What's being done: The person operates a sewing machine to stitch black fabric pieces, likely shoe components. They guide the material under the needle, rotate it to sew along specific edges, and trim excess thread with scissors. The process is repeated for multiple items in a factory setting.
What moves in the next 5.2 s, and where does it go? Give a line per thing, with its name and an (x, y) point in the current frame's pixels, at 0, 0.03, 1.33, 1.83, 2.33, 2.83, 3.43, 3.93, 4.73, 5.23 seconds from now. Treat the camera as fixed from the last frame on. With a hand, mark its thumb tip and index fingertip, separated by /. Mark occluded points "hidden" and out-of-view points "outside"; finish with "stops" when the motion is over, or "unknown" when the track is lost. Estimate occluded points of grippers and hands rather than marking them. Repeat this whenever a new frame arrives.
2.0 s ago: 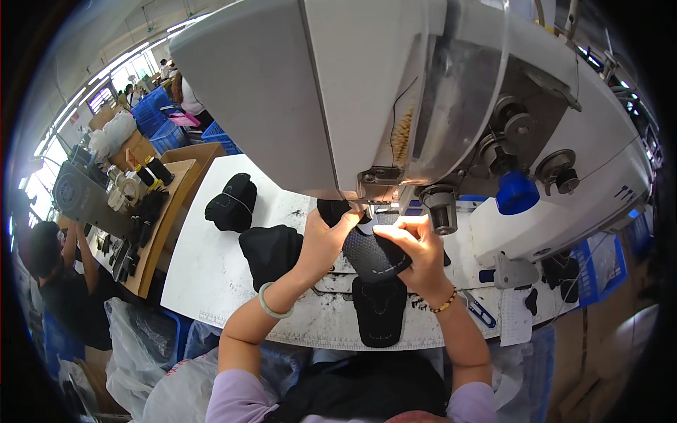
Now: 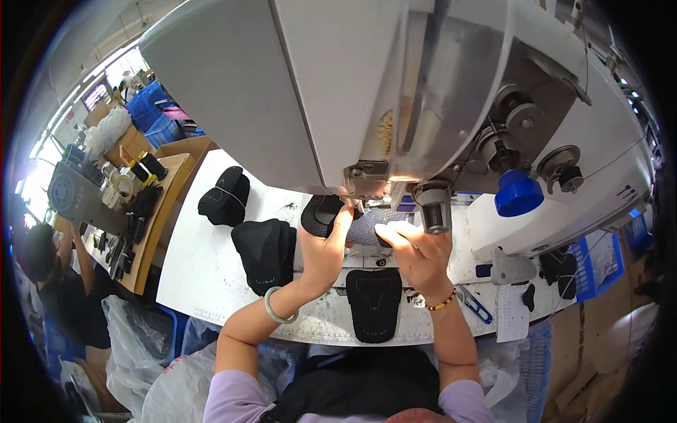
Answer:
left hand: (348, 210)/(352, 205) (348, 211)/(352, 206) (347, 214)/(351, 204) (358, 218)/(358, 208) (326, 246)/(334, 230) (350, 240)/(362, 229) (350, 245)/(366, 227) (339, 228)/(355, 215) (341, 220)/(354, 211) (337, 236)/(354, 222)
right hand: (394, 242)/(381, 235) (396, 242)/(384, 234) (410, 230)/(407, 221) (397, 237)/(397, 229) (383, 246)/(375, 240) (387, 245)/(383, 242) (395, 241)/(388, 235) (379, 242)/(369, 230) (377, 234)/(376, 219) (375, 241)/(375, 231)

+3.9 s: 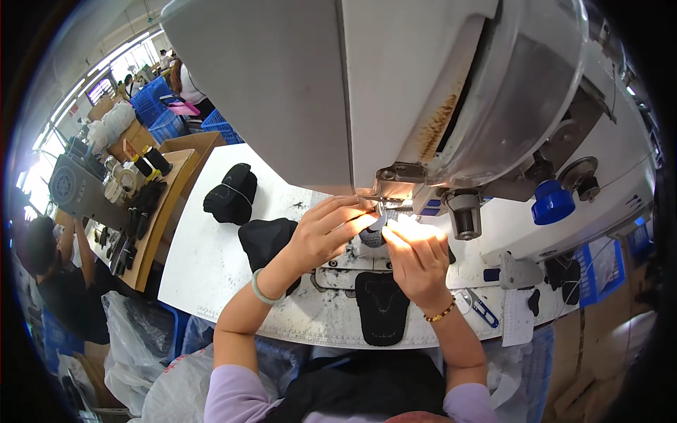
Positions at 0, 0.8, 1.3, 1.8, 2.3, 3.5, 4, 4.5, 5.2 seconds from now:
black mesh shoe tongue with patch: (374, 224) (378, 219) (383, 219) (382, 218) (369, 237) (377, 222) (373, 217) (372, 216) (361, 218)
left hand: (352, 229)/(371, 216) (355, 220)/(369, 212) (351, 236)/(369, 223) (358, 239)/(372, 223) (345, 245)/(372, 219) (360, 235)/(371, 215) (352, 219)/(364, 210) (342, 223)/(366, 211) (341, 196)/(341, 182)
right hand: (393, 244)/(384, 232) (392, 235)/(391, 221) (388, 243)/(389, 233) (395, 234)/(395, 220) (393, 246)/(394, 236) (390, 252)/(386, 245) (388, 244)/(377, 230) (388, 241)/(383, 225) (388, 235)/(389, 220)

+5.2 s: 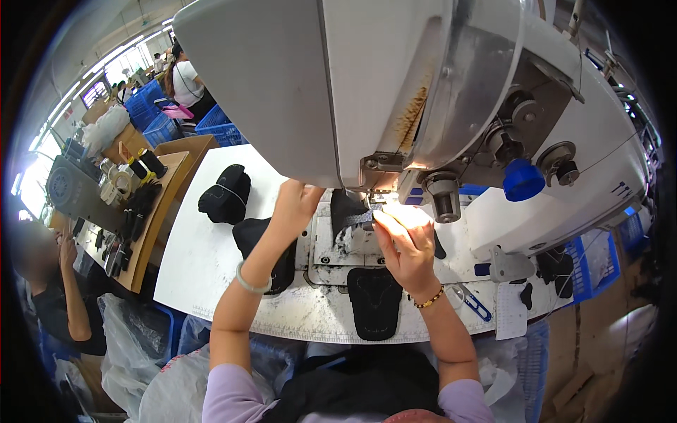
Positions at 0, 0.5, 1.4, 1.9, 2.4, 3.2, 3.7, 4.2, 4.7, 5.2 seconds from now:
black mesh shoe tongue with patch: (351, 214) (348, 228) (361, 238) (371, 239) (365, 232) (358, 225) (262, 247) stops
black mesh shoe tongue: (374, 302) (374, 302) (374, 302) (374, 302) (374, 302) (374, 302) (374, 302) (374, 302) (378, 299) (382, 285)
small black T-shaped patch: (439, 247) (439, 247) (439, 247) (439, 247) (439, 247) (439, 247) (439, 247) (458, 241) (447, 258) (390, 280)
left hand: (331, 193)/(331, 181) (341, 215)/(352, 201) (354, 229)/(356, 215) (375, 230)/(370, 216) (363, 217)/(359, 208) (338, 195)/(346, 190) (248, 235)/(231, 224) (363, 292)/(349, 262) (363, 286)/(357, 276) (362, 266)/(364, 253)
right hand: (377, 230)/(377, 215) (377, 240)/(374, 227) (388, 250)/(383, 238) (399, 243)/(399, 228) (401, 237)/(397, 232) (455, 200)/(460, 190) (435, 248)/(448, 235) (445, 248)/(450, 247) (446, 262)/(446, 257) (399, 278)/(414, 267)

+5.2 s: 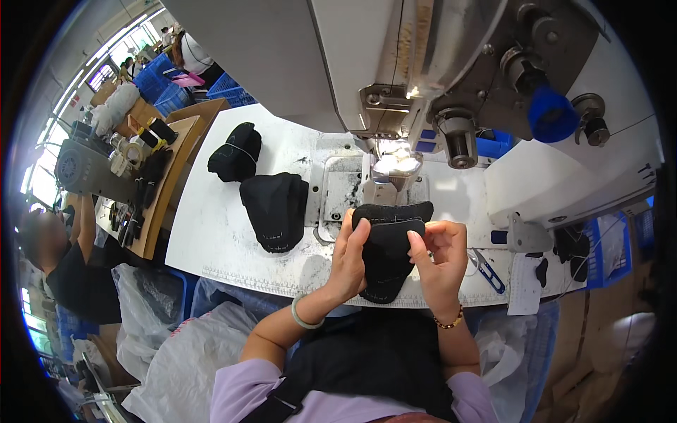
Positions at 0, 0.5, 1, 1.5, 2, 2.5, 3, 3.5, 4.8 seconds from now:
black mesh shoe tongue: (389, 243) (380, 239) (382, 236) (378, 227) (363, 185) (374, 180) (376, 180) (373, 169) (370, 160)
small black T-shaped patch: (392, 235) (386, 225) (386, 222) (376, 210) (358, 165) (367, 165) (371, 171) (363, 165) (353, 161)
left hand: (372, 223)/(375, 210) (384, 226)/(390, 224) (383, 223)/(390, 222) (373, 211)/(378, 209) (353, 155)/(362, 155) (360, 154)/(368, 153) (363, 164)/(368, 163) (360, 154)/(359, 139) (357, 157)/(367, 154)
right hand: (411, 238)/(428, 227) (403, 229)/(423, 220) (401, 224)/(422, 217) (402, 247)/(384, 249) (384, 202)/(375, 176) (383, 208)/(380, 177) (389, 207)/(387, 178) (404, 203)/(382, 180) (399, 198)/(383, 186)

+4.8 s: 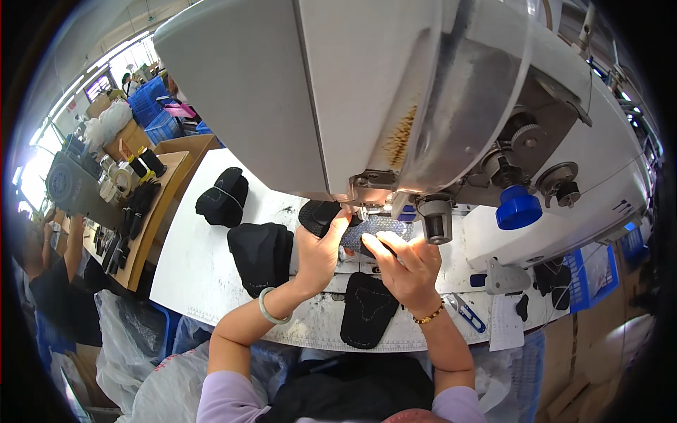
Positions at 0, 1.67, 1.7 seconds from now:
small black T-shaped patch: (338, 218) (346, 233) (347, 232)
left hand: (343, 214)/(352, 210) (356, 226)/(354, 220) (357, 228)/(354, 220)

